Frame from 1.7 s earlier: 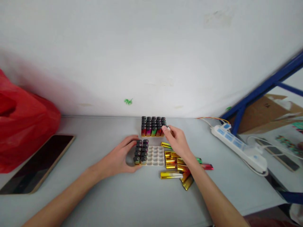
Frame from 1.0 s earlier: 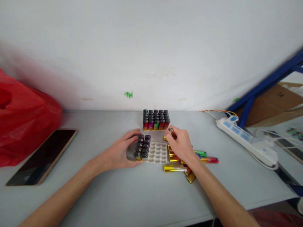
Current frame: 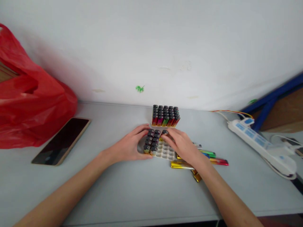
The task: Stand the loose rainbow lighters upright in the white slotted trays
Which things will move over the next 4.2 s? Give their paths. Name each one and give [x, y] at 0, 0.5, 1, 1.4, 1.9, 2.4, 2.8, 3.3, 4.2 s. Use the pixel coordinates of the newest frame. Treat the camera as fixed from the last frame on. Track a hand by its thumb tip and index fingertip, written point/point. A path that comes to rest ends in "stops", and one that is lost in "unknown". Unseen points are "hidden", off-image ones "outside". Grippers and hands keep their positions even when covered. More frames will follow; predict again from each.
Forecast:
white slotted lighter tray: [160, 148] [160, 145] [158, 140] stops
green and gold lighter: [178, 136] [178, 136] [181, 130] [182, 131] [180, 134] [181, 133] [177, 130] [165, 135] [160, 132]
left hand: [152, 157]/[154, 136] [153, 154]/[151, 135] [152, 149]/[149, 131] [152, 150]/[150, 132] [151, 148]/[150, 131] [152, 150]/[149, 131] stops
right hand: [161, 136]/[163, 141] [187, 126]/[186, 127] [182, 132]/[182, 131] [181, 120]/[178, 127] [171, 131]/[178, 141] [173, 130]/[180, 140] [170, 129]/[170, 134] [162, 136]/[163, 135] [198, 141]/[195, 138]

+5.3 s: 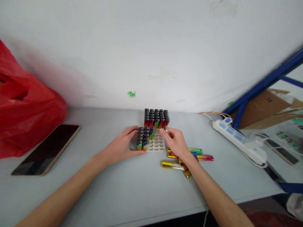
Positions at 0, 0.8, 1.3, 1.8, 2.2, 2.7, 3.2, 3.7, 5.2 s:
gold and silver lighter: [167, 131] [168, 133] [161, 139] [153, 138] [152, 138] [152, 138] [152, 138] [152, 138] hidden
red and gold lighter: [205, 158] [205, 158] [205, 158] [205, 158] [205, 158] [217, 157] [178, 125] [177, 135] [153, 139]
right hand: [160, 130]/[170, 140] [163, 133]/[169, 141] [157, 135]/[163, 143] [150, 141]/[153, 142] [190, 142]/[188, 142] [216, 159]/[217, 154] [168, 121]/[170, 128] [167, 133]/[175, 142] [150, 143]/[157, 146]

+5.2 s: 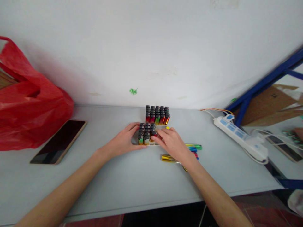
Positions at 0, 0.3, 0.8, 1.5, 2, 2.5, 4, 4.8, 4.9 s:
blue and gold lighter: [193, 149] [193, 149] [193, 149] [179, 149] [191, 141] [164, 131] [159, 138] [151, 139] [151, 139]
right hand: [151, 138]/[157, 141] [178, 127]/[178, 133] [198, 150]/[194, 146] [190, 150]/[183, 143] [199, 133]/[194, 133] [162, 120]/[167, 137] [157, 137]/[159, 140] [158, 137]/[164, 143] [171, 130]/[172, 135]

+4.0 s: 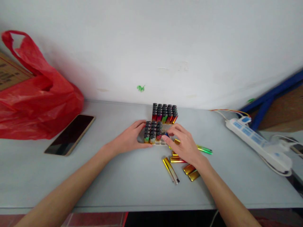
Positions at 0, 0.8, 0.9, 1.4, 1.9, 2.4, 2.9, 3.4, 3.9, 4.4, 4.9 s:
blue and gold lighter: [167, 138] [158, 140] stops
gold and silver lighter: [178, 133] [178, 133] [178, 133] [180, 129] [183, 126] [176, 128] [179, 129] [180, 128] [181, 129] [178, 131] [172, 133]
right hand: [163, 136]/[166, 139] [164, 136]/[170, 143] [178, 129]/[179, 134] [180, 132]/[180, 131] [178, 125]/[177, 125] [175, 125]/[172, 126] [170, 129]/[177, 133] [171, 127]/[179, 138] [175, 129]/[180, 138] [171, 131]/[177, 139] [169, 128]/[171, 135]

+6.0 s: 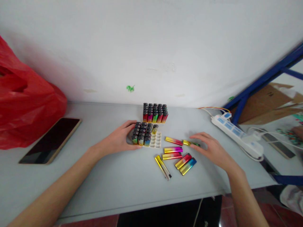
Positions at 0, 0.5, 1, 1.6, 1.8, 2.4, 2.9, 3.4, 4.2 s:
green and gold lighter: [192, 144] [194, 136] [169, 123] [172, 129] [172, 130] [171, 131] [165, 132] [158, 132] [154, 131]
right hand: [191, 144]/[189, 140] [191, 138]/[191, 133] [165, 115]/[164, 120] [162, 126]/[173, 137] [164, 128]/[171, 137] [163, 129]/[170, 138] [161, 127]/[163, 135] [156, 130]/[161, 137] [189, 129]/[188, 131]

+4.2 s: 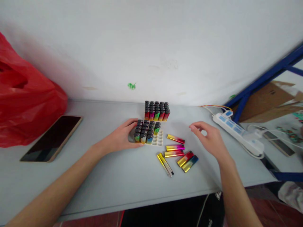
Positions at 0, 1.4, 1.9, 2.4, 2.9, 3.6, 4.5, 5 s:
blue and gold lighter: [190, 164] [178, 115] [173, 125] [172, 128] [167, 129] [160, 131] [157, 132] [157, 132]
right hand: [192, 127]/[190, 129] [173, 109]/[172, 115] [171, 116]/[175, 132] [170, 116]/[172, 134] [162, 127]/[163, 129] [156, 130]/[160, 134] [165, 165]/[170, 162] [174, 168]/[173, 166]

